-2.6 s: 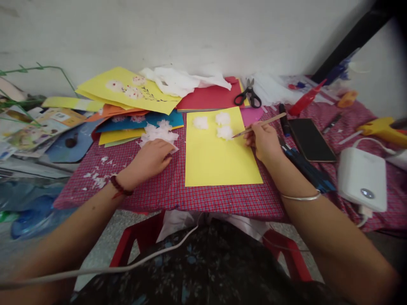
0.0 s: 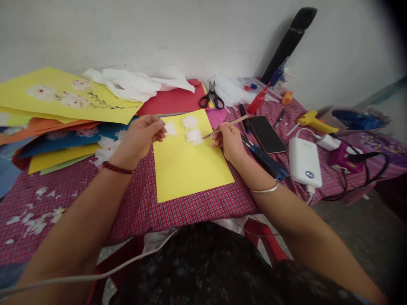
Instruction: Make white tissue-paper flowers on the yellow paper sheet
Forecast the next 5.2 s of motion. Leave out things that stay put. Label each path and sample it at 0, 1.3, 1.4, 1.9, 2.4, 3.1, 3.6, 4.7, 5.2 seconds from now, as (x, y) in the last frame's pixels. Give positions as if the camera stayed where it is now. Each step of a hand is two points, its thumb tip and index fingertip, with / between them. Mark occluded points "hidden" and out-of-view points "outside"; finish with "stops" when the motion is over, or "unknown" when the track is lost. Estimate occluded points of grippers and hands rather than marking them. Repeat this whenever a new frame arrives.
wooden-handled paintbrush: (226, 127) (217, 131) (218, 128) (220, 129) (218, 131) (218, 131) (225, 128) (219, 130) (216, 131)
small white tissue piece: (196, 139) (190, 141) (188, 145) (196, 143) (196, 140) (196, 138) (196, 138) hidden hidden
small white tissue piece: hidden hidden hidden hidden hidden hidden hidden (115, 178) (118, 155)
left hand: (166, 124)/(162, 128) (188, 143)/(187, 137) (188, 146)/(186, 142) (193, 145)/(194, 145) (194, 144)/(194, 144) (188, 135)/(186, 139) (188, 137)/(186, 141) (124, 177)/(119, 178) (124, 154)/(122, 158)
right hand: (220, 123)/(216, 129) (207, 129)/(206, 134) (207, 127)/(206, 133) (209, 123)/(209, 131) (207, 128)/(207, 135) (208, 129)/(208, 135) (215, 124)/(214, 131) (210, 127)/(209, 133) (208, 132)/(207, 136)

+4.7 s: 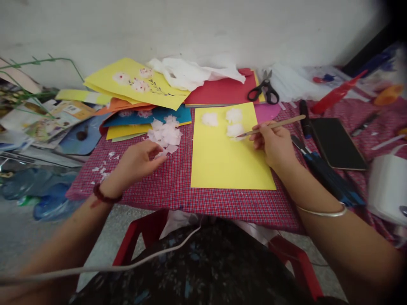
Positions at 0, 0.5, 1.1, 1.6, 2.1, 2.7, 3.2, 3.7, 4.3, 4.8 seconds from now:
wooden-handled paintbrush: (270, 127) (265, 128) (267, 126) (275, 125) (264, 130) (264, 131) (268, 127) (270, 126) (283, 124) (272, 123)
small white tissue piece: (161, 155) (169, 136) (222, 144) (239, 136) (236, 132) (237, 131) (235, 130) (235, 130) hidden hidden
small white tissue square: (146, 165) (146, 165) (146, 165) (146, 165) (146, 165) (146, 165) (146, 165) (146, 165) (152, 158) (233, 122)
left hand: (167, 156)/(163, 156) (174, 135)/(171, 138) (224, 143)/(225, 144) (233, 136)/(233, 136) (232, 131)/(232, 131) (231, 135)/(231, 133) (226, 118)/(224, 118) (190, 96)/(189, 102) (146, 162)/(151, 162) (232, 121)/(229, 123)
right hand: (258, 122)/(255, 129) (254, 127)/(253, 132) (254, 124)/(253, 128) (261, 120)/(259, 126) (251, 128)/(248, 134) (253, 126)/(250, 133) (256, 123)/(252, 129) (260, 124)/(257, 128) (262, 120)/(261, 126) (259, 121)/(256, 129)

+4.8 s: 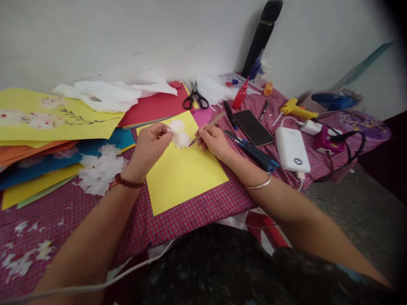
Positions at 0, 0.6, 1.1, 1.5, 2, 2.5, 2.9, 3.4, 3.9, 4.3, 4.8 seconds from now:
wooden-handled paintbrush: (207, 128) (207, 129) (205, 132) (207, 133) (210, 129) (201, 140) (194, 147) (214, 125) (213, 120) (203, 128) (207, 124)
small white tissue square: (175, 136) (183, 150) (186, 144) (184, 141) (184, 141) (184, 141) hidden hidden hidden hidden hidden
left hand: (172, 136)/(170, 138) (181, 149)/(178, 148) (184, 147)/(184, 147) (177, 139)/(176, 142) (176, 141)/(175, 143) (174, 139)/(174, 141) (172, 140)/(172, 141) (151, 123)/(162, 133) (163, 130)/(172, 136) (181, 144)/(183, 139) (182, 144)/(182, 133)
right hand: (198, 129)/(197, 136) (196, 127)/(196, 134) (193, 131)/(195, 139) (195, 133)/(195, 138) (199, 129)/(198, 135) (189, 140)/(188, 147) (190, 153)/(187, 157) (207, 122)/(206, 128) (205, 118)/(202, 126) (194, 127)/(190, 130) (199, 123)/(197, 127)

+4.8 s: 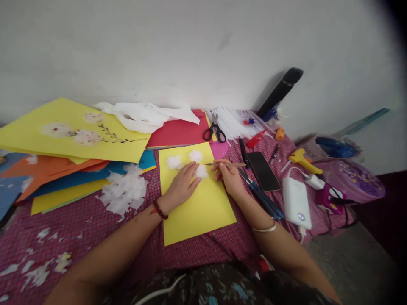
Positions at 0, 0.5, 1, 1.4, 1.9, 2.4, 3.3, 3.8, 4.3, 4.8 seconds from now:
wooden-handled paintbrush: (225, 164) (228, 163) (229, 166) (232, 164) (230, 163) (227, 166) (221, 177) (220, 197) (228, 195) (194, 169)
left hand: (200, 177)/(200, 166) (205, 181)/(207, 166) (166, 235)/(171, 223) (167, 234)/(171, 221) (155, 265)/(168, 237) (152, 264)/(167, 235) (160, 263)/(167, 235) (162, 262)/(167, 234) (168, 200)/(162, 193) (181, 179)/(181, 175)
right hand: (219, 162)/(215, 163) (221, 162)/(216, 162) (226, 162)/(220, 163) (228, 160)/(222, 163) (225, 160)/(220, 164) (223, 162)/(218, 167) (216, 176)/(211, 178) (211, 198)/(206, 198) (215, 195)/(207, 191) (192, 167)/(185, 160)

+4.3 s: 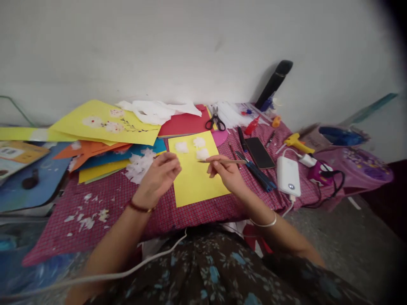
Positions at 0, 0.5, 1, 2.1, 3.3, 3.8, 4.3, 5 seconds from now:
wooden-handled paintbrush: (223, 161) (197, 149) (196, 156) (222, 139) (208, 147) (215, 142) stops
left hand: (177, 161)/(173, 157) (186, 156)/(186, 152) (182, 155)/(184, 150) (217, 183)/(214, 183) (195, 175)/(190, 180) stops
right hand: (212, 161)/(207, 160) (195, 147)/(189, 142) (188, 154)/(187, 153) (215, 139)/(214, 142) (202, 148)/(200, 151) (209, 143)/(207, 146) (207, 145)/(206, 151) (208, 145)/(208, 150)

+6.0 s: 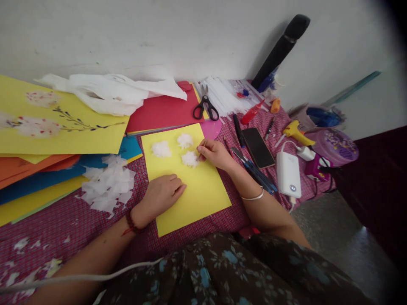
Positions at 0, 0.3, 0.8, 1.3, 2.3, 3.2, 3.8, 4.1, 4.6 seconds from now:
right hand: (196, 147)/(200, 152) (198, 145)/(202, 151) (197, 143)/(201, 149) (197, 147)/(202, 152) (191, 155)/(194, 162) (191, 154)/(192, 155) (197, 148)/(198, 154) (198, 145)/(198, 151) (195, 147)/(197, 155)

